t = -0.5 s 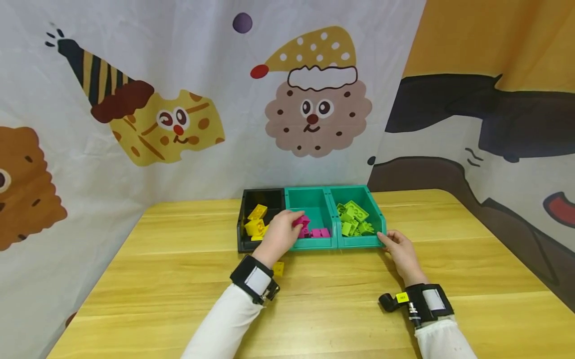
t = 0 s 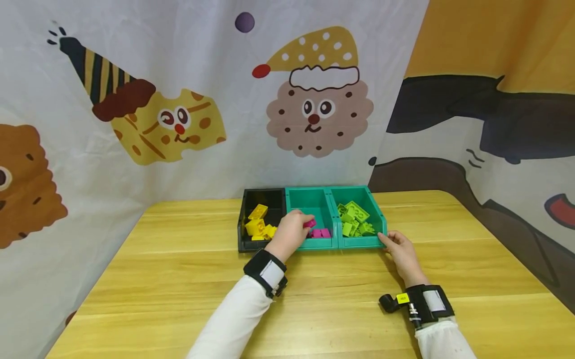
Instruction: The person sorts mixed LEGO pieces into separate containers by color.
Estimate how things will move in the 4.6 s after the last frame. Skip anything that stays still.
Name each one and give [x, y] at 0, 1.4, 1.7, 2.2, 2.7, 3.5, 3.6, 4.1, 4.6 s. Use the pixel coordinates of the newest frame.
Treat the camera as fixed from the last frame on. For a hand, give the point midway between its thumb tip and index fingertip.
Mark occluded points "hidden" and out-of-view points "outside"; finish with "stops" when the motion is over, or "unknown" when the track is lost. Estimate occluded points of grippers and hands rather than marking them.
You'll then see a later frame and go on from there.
left hand: [316, 223] [324, 234] [326, 233] [331, 241] [324, 245] [291, 262] [290, 264] [286, 274] [285, 274]

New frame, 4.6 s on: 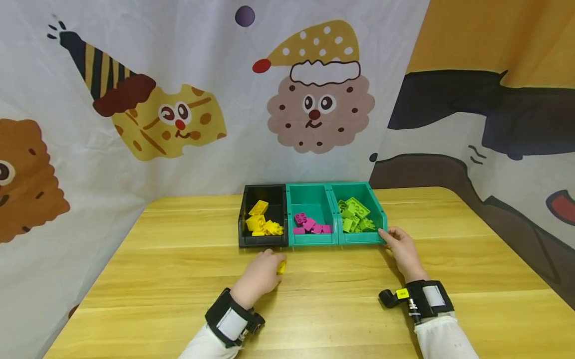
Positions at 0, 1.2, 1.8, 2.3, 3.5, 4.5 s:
yellow LEGO brick: [281, 266] [279, 269] [277, 262] [270, 252] [265, 221] hidden
left hand: [285, 270] [277, 272] [280, 263] [274, 252] [270, 222] [269, 226]

